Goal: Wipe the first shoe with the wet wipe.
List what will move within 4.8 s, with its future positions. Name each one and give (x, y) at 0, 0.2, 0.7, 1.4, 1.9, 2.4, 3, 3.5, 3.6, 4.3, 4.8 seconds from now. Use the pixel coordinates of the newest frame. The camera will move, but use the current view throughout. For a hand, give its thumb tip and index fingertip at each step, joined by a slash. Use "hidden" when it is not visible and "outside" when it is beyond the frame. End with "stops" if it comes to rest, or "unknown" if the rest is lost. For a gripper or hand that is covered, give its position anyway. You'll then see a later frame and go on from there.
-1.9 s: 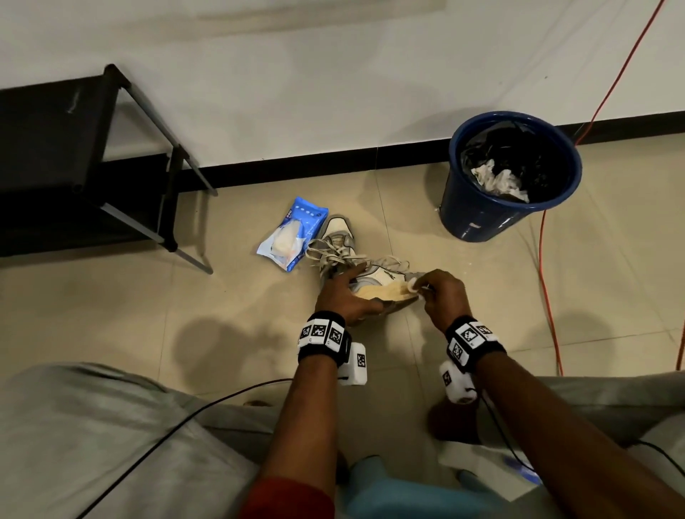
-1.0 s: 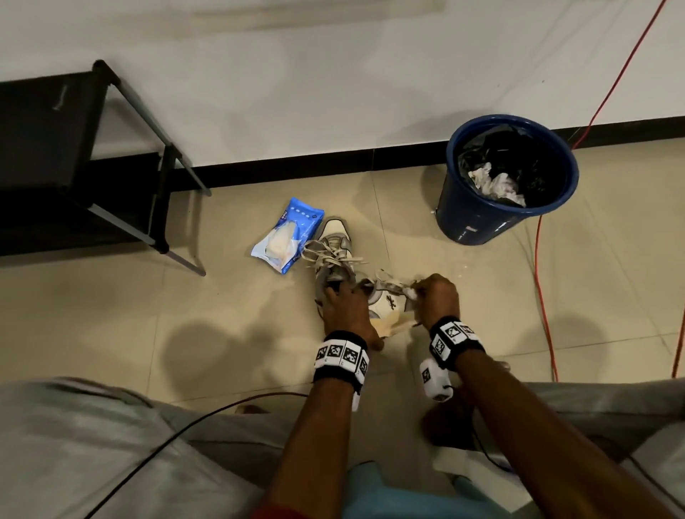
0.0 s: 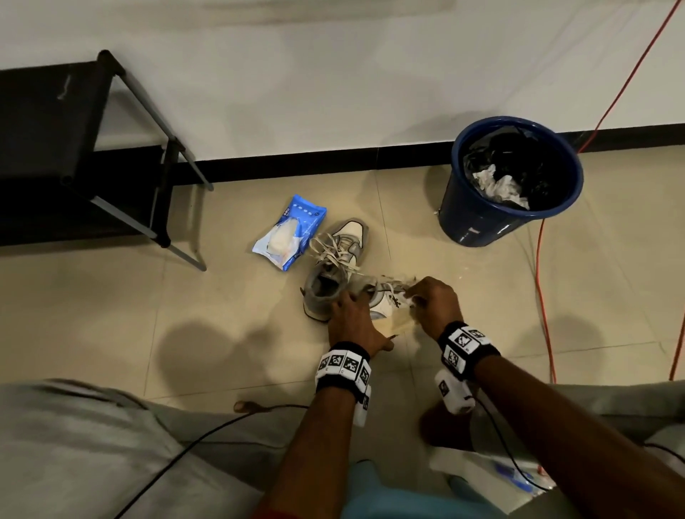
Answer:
grey and white sneaker with tan sole: (385, 303) (386, 301) (386, 297) (384, 304) (380, 312) (380, 310) (382, 310) (380, 311) (383, 306) (386, 322) (384, 312)
white wet wipe: (408, 300) (405, 303) (415, 297) (387, 313) (387, 313) (387, 313) (418, 297) (406, 307) (392, 317) (407, 299) (411, 294)
left hand: (396, 348)/(366, 296) (399, 337)/(367, 290) (389, 321)/(361, 286) (388, 342)/(349, 304) (389, 347)/(353, 312) (389, 347)/(353, 313) (391, 346)/(352, 311) (386, 342)/(349, 306) (387, 341)/(348, 304) (393, 354)/(359, 311) (391, 347)/(355, 312)
right hand: (418, 307)/(409, 299) (417, 312)/(406, 303) (432, 309)/(419, 302) (402, 346)/(395, 331) (401, 312)/(396, 308) (403, 328)/(393, 322) (422, 320)/(417, 308) (416, 334)/(409, 322) (411, 347)/(401, 337) (420, 319)/(415, 315) (428, 312)/(421, 310)

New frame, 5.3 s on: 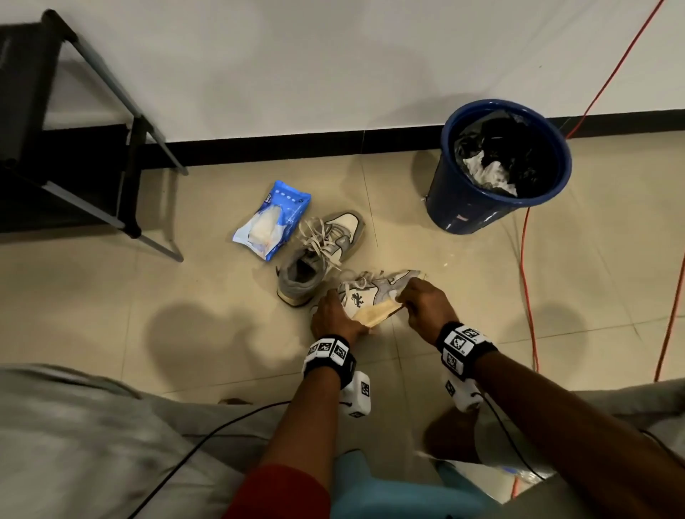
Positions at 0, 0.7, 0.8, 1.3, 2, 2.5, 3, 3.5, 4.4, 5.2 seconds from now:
grey and white sneaker with tan sole: (369, 299) (357, 303) (355, 305) (357, 314) (362, 316) (359, 324) (365, 327) (366, 324) (360, 321) (347, 303)
white wet wipe: (399, 299) (400, 286) (390, 282) (389, 298) (398, 289) (390, 299) (395, 294) (391, 284) (391, 294) (378, 274)
left hand: (376, 331)/(333, 293) (402, 319)/(376, 273) (402, 322)/(369, 280) (402, 315)/(380, 294) (390, 311)/(382, 298) (398, 308)/(389, 302) (402, 324)/(393, 308) (398, 322)/(392, 307) (396, 304)/(387, 302) (392, 309)/(372, 272)
right hand: (414, 311)/(403, 304) (416, 302)/(403, 287) (407, 305)/(393, 290) (401, 308)/(398, 300) (407, 303)/(397, 292) (400, 301)/(394, 299) (407, 293)/(400, 288) (397, 286)/(390, 282) (408, 294)/(392, 290) (393, 282)/(378, 276)

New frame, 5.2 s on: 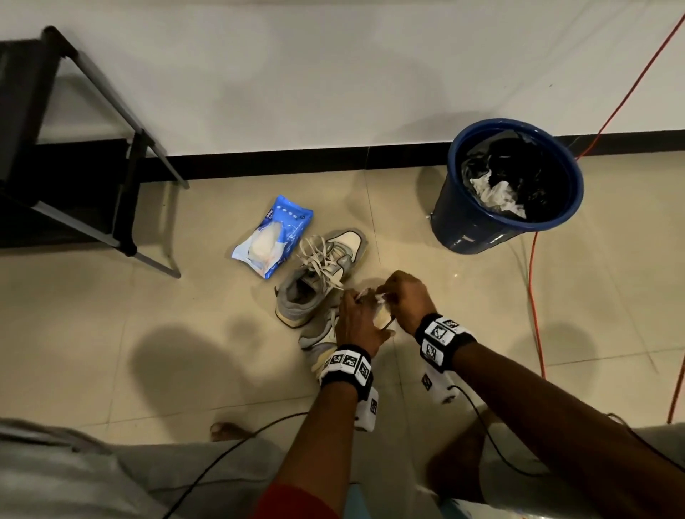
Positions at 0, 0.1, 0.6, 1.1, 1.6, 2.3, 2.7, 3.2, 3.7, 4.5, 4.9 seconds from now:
grey and white sneaker with tan sole: (348, 326) (351, 326) (354, 326) (357, 319) (360, 313) (386, 300) (375, 317) (387, 329) (388, 327) (383, 317) (396, 309)
white wet wipe: (381, 297) (388, 287) (394, 290) (393, 292) (402, 278) (416, 279) (388, 320) (420, 306) (418, 306) (414, 321) (430, 310)
left hand: (395, 334)/(374, 294) (396, 338)/(372, 294) (394, 340)/(376, 299) (391, 336)/(374, 299) (394, 328)/(373, 301) (417, 318)/(394, 302) (401, 331)/(388, 320) (397, 360)/(385, 327) (394, 358)/(384, 330) (408, 359)/(409, 335) (402, 332)/(384, 309)
right hand: (396, 306)/(381, 299) (401, 295)/(389, 289) (410, 300)/(398, 295) (407, 296)/(396, 292) (414, 283)/(403, 278) (432, 284)/(425, 276) (419, 324)/(405, 316) (429, 317)/(420, 303) (430, 314)/(420, 303) (425, 340)/(422, 329) (442, 319)/(434, 309)

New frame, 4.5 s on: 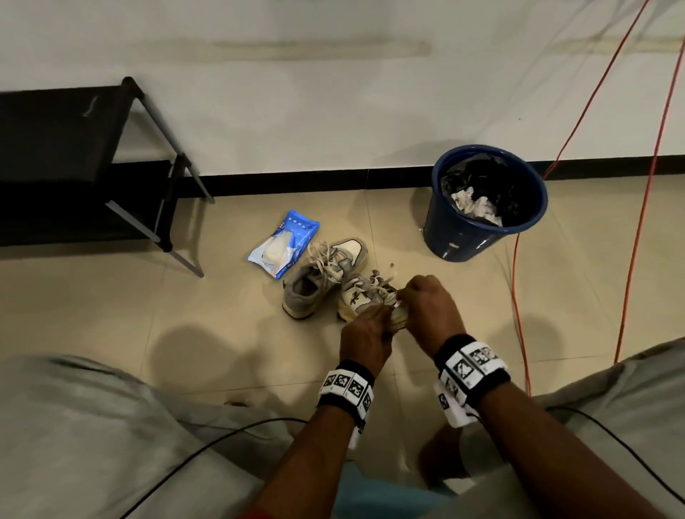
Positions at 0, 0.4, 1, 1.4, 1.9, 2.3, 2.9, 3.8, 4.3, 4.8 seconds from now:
grey and white sneaker with tan sole: (372, 300) (382, 291) (373, 305) (365, 298) (361, 301) (367, 287) (356, 292) (354, 289) (362, 291) (356, 301)
white wet wipe: (396, 299) (409, 289) (387, 298) (372, 295) (366, 300) (357, 298) (360, 298) (365, 290) (356, 295) (378, 281)
left hand: (393, 335)/(394, 315) (387, 309)/(373, 292) (368, 323)/(367, 299) (359, 326)/(362, 305) (352, 332)/(355, 311) (364, 318)/(363, 303) (354, 317)/(348, 295) (359, 309)/(345, 288) (368, 322)/(349, 293) (361, 328)/(345, 296)
right hand: (405, 314)/(403, 305) (419, 297)/(412, 289) (396, 305)/(389, 294) (385, 307)/(377, 299) (372, 311)/(366, 305) (367, 313)/(356, 309) (366, 303)/(363, 301) (368, 294)/(362, 282) (364, 300)/(357, 293) (379, 287)/(375, 281)

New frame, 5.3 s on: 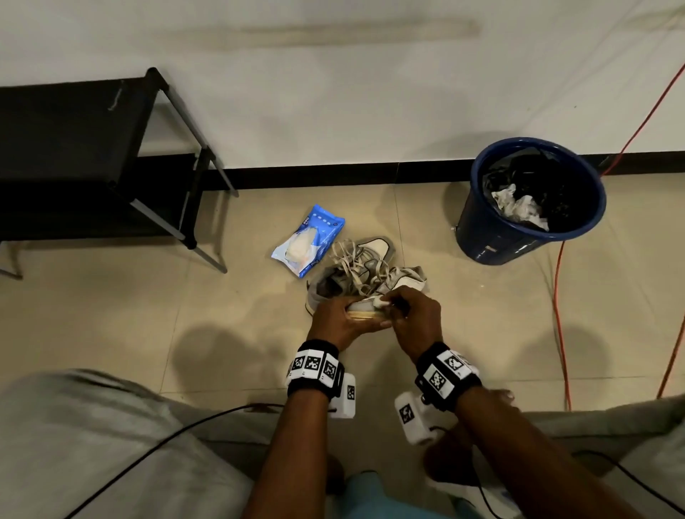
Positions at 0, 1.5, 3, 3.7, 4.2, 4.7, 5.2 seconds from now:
white wet wipe: (380, 303) (408, 296) (408, 293) (408, 273) (417, 275) (403, 282) (415, 268)
left hand: (387, 325)/(371, 303) (391, 292)/(371, 297) (385, 315)/(366, 297) (393, 322)/(371, 298) (391, 323)/(369, 299) (394, 317)/(373, 297) (395, 313)/(371, 296)
right hand: (394, 309)/(387, 302) (415, 304)/(412, 295) (413, 298)/(409, 287) (420, 276)/(413, 269) (423, 282)/(419, 275) (409, 288)/(405, 283) (426, 274)/(419, 269)

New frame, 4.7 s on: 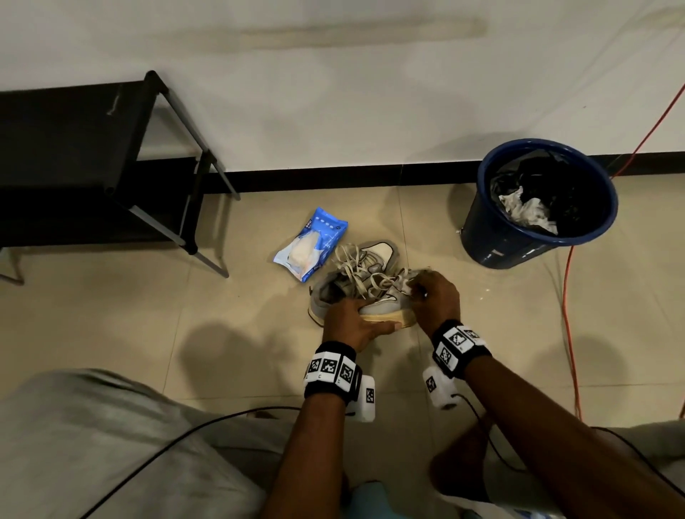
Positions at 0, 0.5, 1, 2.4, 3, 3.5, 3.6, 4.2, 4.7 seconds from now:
grey and white sneaker with tan sole: (391, 301) (390, 297) (388, 297) (407, 305) (409, 308) stops
white wet wipe: (408, 288) (420, 274) (406, 300) (406, 322) (412, 321) (427, 304) (428, 293) (432, 295) (435, 296)
left hand: (400, 326)/(377, 304) (400, 321)/(375, 303) (390, 318)/(372, 304) (409, 331)/(382, 313) (407, 338)/(378, 314) stops
right hand: (414, 294)/(410, 289) (431, 279)/(424, 275) (413, 305)/(411, 303) (407, 328)/(406, 317) (424, 334)/(413, 325) (435, 309)/(424, 302) (436, 299)/(426, 292) (405, 314)/(398, 308) (443, 300)/(433, 294)

